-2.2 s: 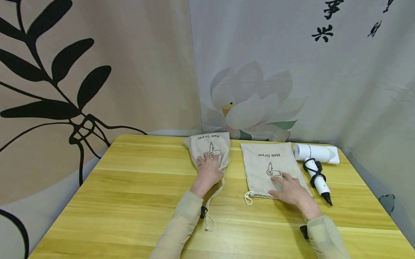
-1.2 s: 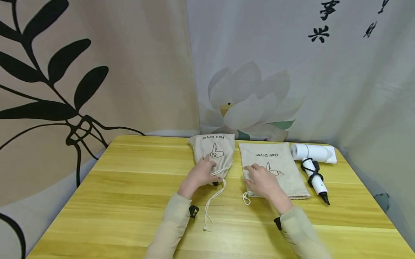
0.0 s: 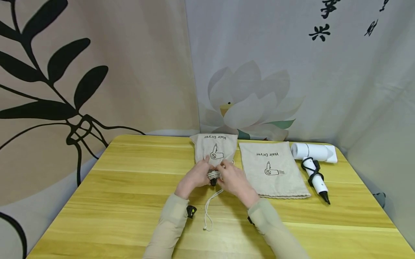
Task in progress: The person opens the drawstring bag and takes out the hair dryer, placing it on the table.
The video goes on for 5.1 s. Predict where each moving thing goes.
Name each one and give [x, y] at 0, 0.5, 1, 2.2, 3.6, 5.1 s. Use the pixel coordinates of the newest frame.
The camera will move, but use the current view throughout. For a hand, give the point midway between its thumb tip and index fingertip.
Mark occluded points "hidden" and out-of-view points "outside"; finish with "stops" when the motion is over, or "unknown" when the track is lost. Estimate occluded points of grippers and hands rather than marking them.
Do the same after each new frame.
right hand: [214, 174] [213, 174] [214, 174] [218, 174] [221, 175] [222, 175]

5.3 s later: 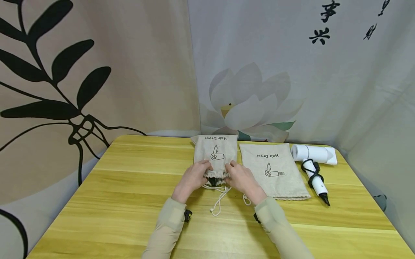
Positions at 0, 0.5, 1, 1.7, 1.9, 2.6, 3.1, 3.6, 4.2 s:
left hand: [204, 175] [204, 175] [203, 174] [201, 173] [200, 173] [197, 172] [195, 171] [194, 173] [197, 175]
right hand: [224, 176] [227, 176] [230, 175] [233, 174] [234, 174] [236, 173] [239, 174] [239, 175] [213, 175]

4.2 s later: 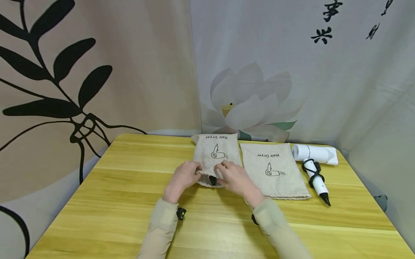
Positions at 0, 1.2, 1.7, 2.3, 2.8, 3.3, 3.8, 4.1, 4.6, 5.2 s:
beige drawstring bag: [217, 156] [216, 152] [216, 153] [216, 160] [214, 166] [214, 166] [214, 167] stops
pink hair dryer: hidden hidden hidden hidden hidden hidden hidden [190, 170] [187, 173] [182, 175]
left hand: [197, 174] [206, 172] [209, 172] [202, 174] [192, 176] [191, 176] [190, 175] [190, 174] [183, 176] [178, 178]
right hand: [213, 175] [206, 158] [209, 162] [227, 157] [235, 155] [238, 155] [243, 160] stops

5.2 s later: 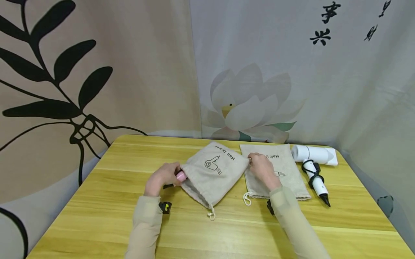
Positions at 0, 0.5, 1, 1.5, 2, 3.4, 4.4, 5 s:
left hand: [177, 179] [183, 173] [182, 170] [175, 173] [170, 175] [172, 173] [170, 175] [164, 177]
right hand: [245, 161] [232, 168] [232, 171] [232, 173] [233, 173] [228, 164] [213, 163] [213, 163]

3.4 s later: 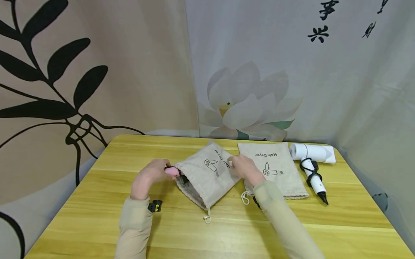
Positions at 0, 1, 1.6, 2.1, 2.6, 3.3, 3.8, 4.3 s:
beige drawstring bag: [207, 173] [206, 174] [205, 173] [206, 173] [206, 173] [207, 172] [209, 163] [209, 163]
pink hair dryer: [176, 173] [178, 172] [175, 174] [178, 177] [179, 177] [182, 177] [186, 174] [188, 174]
left hand: [169, 173] [167, 175] [162, 177] [158, 178] [158, 177] [165, 176] [169, 172] [168, 173]
right hand: [226, 164] [211, 162] [211, 162] [212, 162] [212, 162] [215, 161] [213, 167] [214, 174]

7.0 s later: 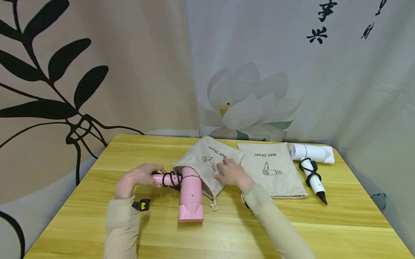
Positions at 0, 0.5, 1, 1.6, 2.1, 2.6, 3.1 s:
pink hair dryer: [185, 186] [182, 189] [180, 178] [175, 154] [166, 148] [157, 148] [155, 150]
left hand: [160, 181] [158, 182] [155, 175] [150, 162] [146, 161] [139, 162] [139, 164]

